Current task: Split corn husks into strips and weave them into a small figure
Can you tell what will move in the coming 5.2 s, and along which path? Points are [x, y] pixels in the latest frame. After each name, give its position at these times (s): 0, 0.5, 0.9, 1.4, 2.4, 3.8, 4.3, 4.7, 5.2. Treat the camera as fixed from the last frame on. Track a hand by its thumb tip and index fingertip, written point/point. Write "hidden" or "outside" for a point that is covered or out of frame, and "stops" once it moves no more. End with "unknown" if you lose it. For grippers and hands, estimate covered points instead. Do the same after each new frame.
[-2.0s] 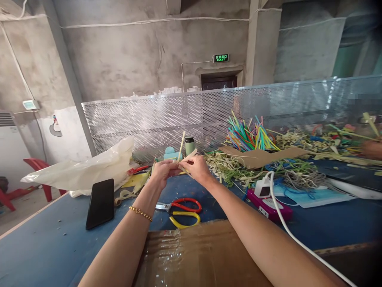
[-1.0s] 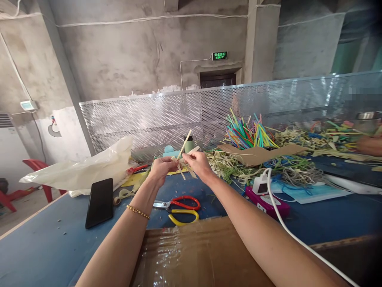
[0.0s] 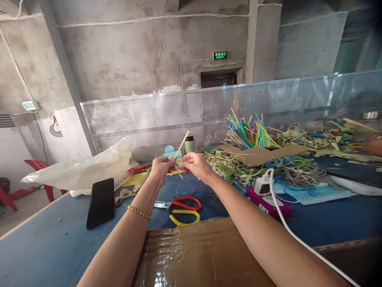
left hand: [179, 161]/[175, 163] [179, 163]/[176, 165] [182, 167]/[181, 166] [182, 168]/[181, 168] [184, 164]/[181, 168] [180, 165]/[179, 165] [181, 164]/[180, 164] [181, 163]/[178, 162] [178, 160]/[176, 161]
right hand: [180, 164]/[181, 162] [181, 165]/[177, 163] [181, 159]/[184, 163] stops

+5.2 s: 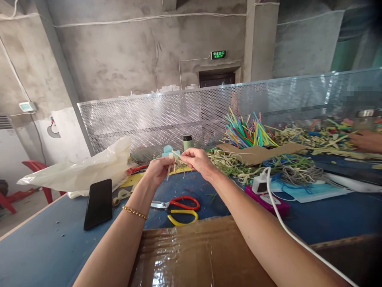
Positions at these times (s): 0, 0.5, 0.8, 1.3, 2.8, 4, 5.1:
pale corn husk weaving on a thin stick: [175, 158] [175, 159] [179, 162] [180, 165] [180, 160] [177, 159] [171, 161]
left hand: [176, 160]/[174, 160] [177, 161]/[175, 162] [181, 166]/[179, 167] [185, 174]/[182, 176] [185, 165]/[185, 165] [180, 160]/[179, 161] [171, 154]/[173, 156]
right hand: [179, 157]/[183, 158] [179, 160]/[184, 162] [177, 163]/[183, 164] [180, 163]/[181, 165] [182, 157]/[186, 158] [185, 153]/[186, 159] [177, 170]/[178, 174]

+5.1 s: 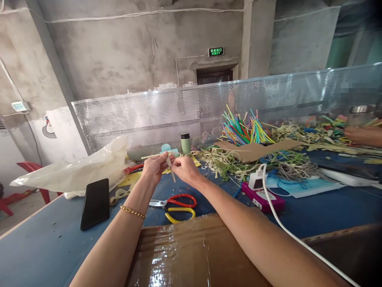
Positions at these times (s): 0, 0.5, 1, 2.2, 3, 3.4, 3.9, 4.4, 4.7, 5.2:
pale corn husk weaving on a thin stick: [168, 159] [170, 156] [173, 156] [178, 161] [180, 162] [176, 161] [177, 161] stops
left hand: [168, 152]/[170, 154] [172, 153]/[173, 155] [179, 155]/[178, 155] [182, 169]/[183, 168] [187, 169]/[184, 172] [179, 163]/[179, 167] [179, 162]/[176, 165] [178, 160]/[174, 165] [179, 163]/[178, 165] [183, 163]/[181, 168]
right hand: [174, 168]/[175, 172] [176, 152]/[177, 159] [176, 153]/[179, 157] [175, 160]/[178, 163] [176, 156]/[182, 161] [177, 159]/[181, 164] [180, 163]/[180, 164] [177, 160]/[180, 163] stops

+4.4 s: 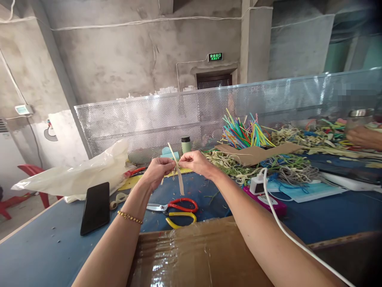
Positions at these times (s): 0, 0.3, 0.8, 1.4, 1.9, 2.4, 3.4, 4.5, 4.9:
pale corn husk weaving on a thin stick: [177, 165] [178, 165] [180, 164] [180, 163] [180, 164] [179, 165] [175, 159] [171, 157] [176, 156]
left hand: [179, 164]/[175, 169] [180, 167]/[179, 169] [184, 167]/[182, 172] [185, 167]/[183, 174] [185, 166]/[183, 171] [184, 167]/[181, 173] [179, 161]/[177, 160] [174, 156]/[171, 156] [179, 157]/[177, 158]
right hand: [178, 164]/[180, 167] [179, 162]/[182, 166] [177, 162]/[179, 164] [177, 159]/[179, 162] [178, 156]/[181, 163] [181, 156]/[185, 162] [176, 166]/[179, 174] [172, 170]/[176, 177] [183, 153]/[181, 157]

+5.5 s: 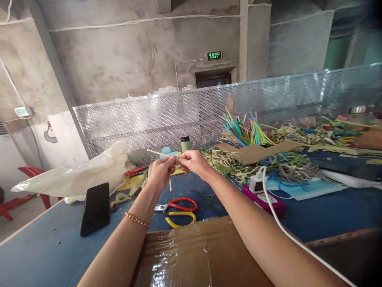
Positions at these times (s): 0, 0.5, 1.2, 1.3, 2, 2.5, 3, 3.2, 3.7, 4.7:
left hand: [179, 156]/[178, 162] [176, 155]/[173, 162] [180, 160]/[178, 162] [180, 160]/[178, 161] [179, 159]/[177, 161] [177, 161]/[176, 163] [181, 161]/[179, 164] [182, 162]/[180, 166] [178, 158]/[179, 164] [183, 166]/[180, 170]

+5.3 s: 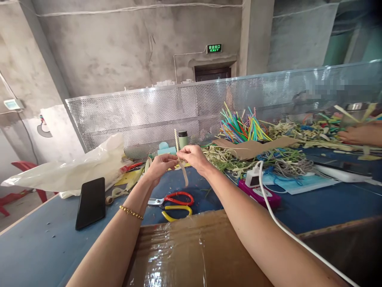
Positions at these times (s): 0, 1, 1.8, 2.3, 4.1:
left hand: [180, 162]/[180, 161] [184, 164]/[182, 168] [177, 160]/[173, 164] stops
right hand: [176, 154]/[179, 158] [178, 157]/[180, 158] [178, 160]/[178, 162] [177, 161]/[179, 161] [176, 164]/[175, 165]

